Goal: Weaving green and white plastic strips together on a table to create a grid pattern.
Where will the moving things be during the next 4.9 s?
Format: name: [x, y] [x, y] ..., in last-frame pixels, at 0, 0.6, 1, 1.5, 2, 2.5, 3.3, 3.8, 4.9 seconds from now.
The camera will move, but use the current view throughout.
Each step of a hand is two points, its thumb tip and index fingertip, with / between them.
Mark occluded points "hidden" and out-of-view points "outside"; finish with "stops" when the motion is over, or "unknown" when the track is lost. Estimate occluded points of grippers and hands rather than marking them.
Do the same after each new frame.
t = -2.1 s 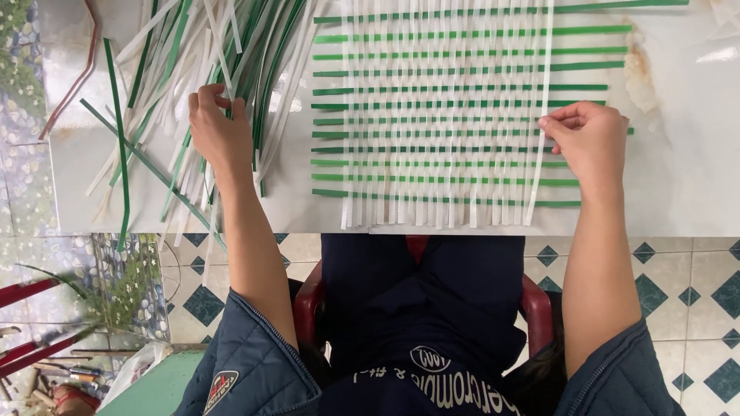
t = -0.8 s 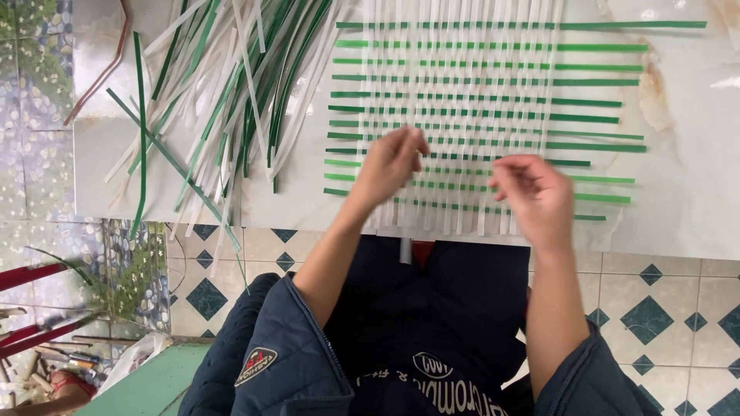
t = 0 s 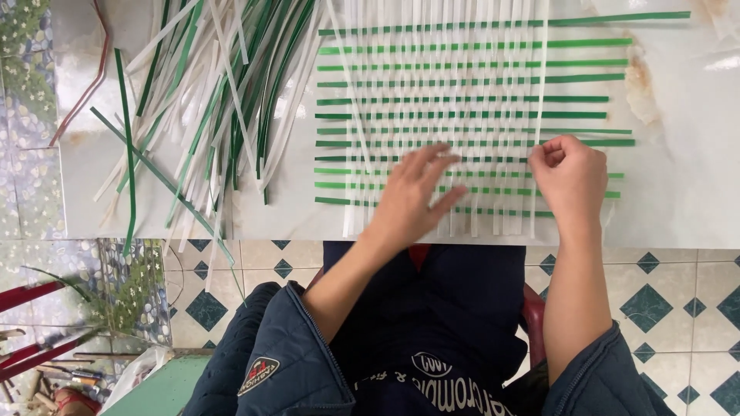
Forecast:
white plastic strip: [540, 98] [479, 107] [430, 151] [493, 249] [635, 242] [586, 281] [620, 321] [581, 286] [570, 266]
left hand: [465, 189]/[461, 158] [458, 149]/[466, 153] [450, 164]/[465, 181] [451, 217]/[469, 233] [508, 214]/[504, 179] [515, 217]/[514, 173] [514, 215]/[522, 189] [514, 216]/[525, 183] [523, 186]/[542, 157]
right hand: [537, 150]/[539, 160] [529, 240]/[533, 232] [471, 255]/[469, 250] [534, 261]/[539, 246] [629, 264]/[619, 256] [572, 266]/[563, 268] [577, 249]/[571, 240] [561, 230]/[562, 224] [555, 222]/[571, 223]

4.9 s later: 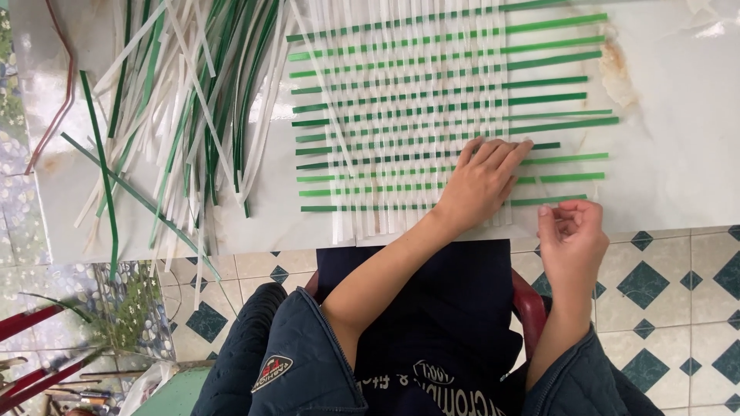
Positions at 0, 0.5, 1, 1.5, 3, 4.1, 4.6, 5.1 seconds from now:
white plastic strip: [564, 254] [589, 284] [582, 257] [705, 208] [660, 114] stops
left hand: [512, 174]/[528, 143] [516, 179]/[528, 153] [513, 185]/[525, 156] stops
right hand: [546, 209]/[562, 209] [564, 244]/[561, 244] [568, 239]/[563, 242] [700, 211]/[684, 206] unknown

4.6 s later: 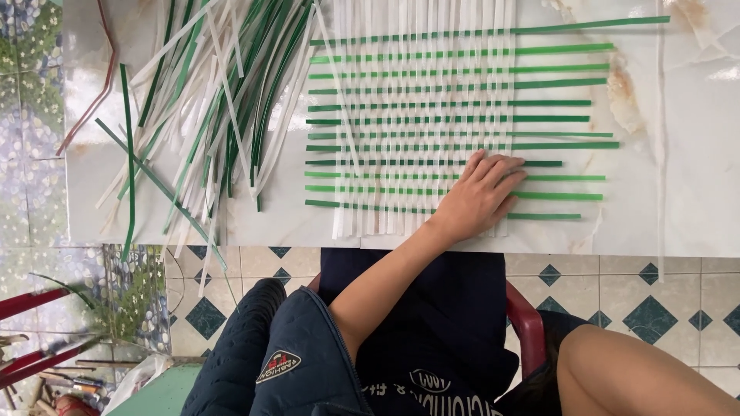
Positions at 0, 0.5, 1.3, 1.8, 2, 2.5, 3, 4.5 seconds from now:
left hand: [513, 197]/[521, 175] [517, 198]/[523, 176] [517, 197]/[519, 180] [506, 182]/[501, 141] [508, 183]/[507, 145] [507, 178]/[513, 152] stops

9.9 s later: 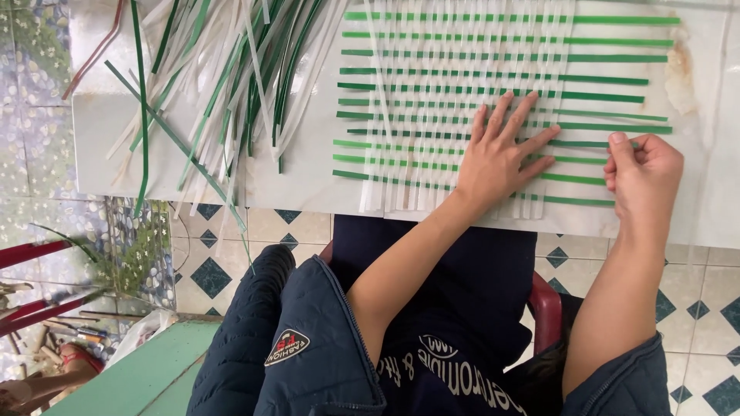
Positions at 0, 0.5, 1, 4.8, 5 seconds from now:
dark green plastic strip: [486, 138] [517, 141] [521, 141] hidden [519, 81]
left hand: [555, 158]/[559, 125] [555, 159]/[560, 125] [554, 159]/[559, 125] [518, 151]/[502, 87] [429, 153]/[425, 108]
right hand: [615, 132]/[615, 155] [641, 135]/[640, 158] [658, 137]/[654, 161] [737, 223]/[698, 192] [570, 211]/[570, 187]

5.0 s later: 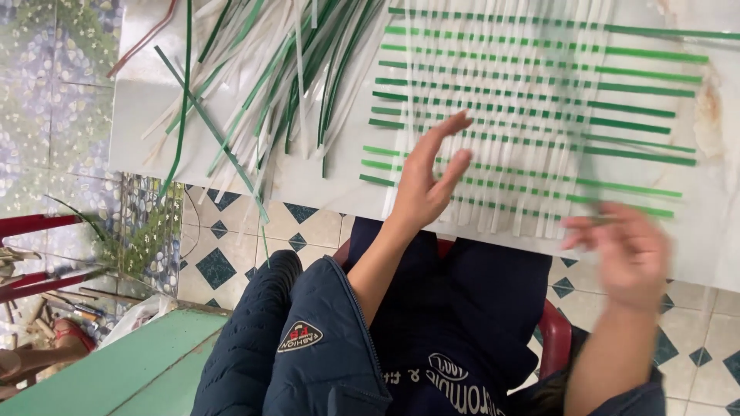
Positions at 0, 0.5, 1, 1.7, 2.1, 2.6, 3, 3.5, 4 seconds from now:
dark green plastic strip: [562, 98] [278, 48] [239, 33] [227, 22] stops
green plastic strip: hidden hidden hidden [292, 42] [290, 45] [269, 43] [251, 48] [263, 49] [263, 49]
left hand: [471, 157]/[469, 114] [293, 111]/[302, 121] [256, 93]/[257, 86] [260, 79]/[262, 83] [267, 92]/[262, 85] [223, 104]/[222, 98] [197, 96]/[204, 98] [245, 84]/[243, 65] [226, 68]/[230, 63]
right hand: [598, 232]/[601, 208] [475, 218]/[471, 198] [513, 197]/[530, 166] stops

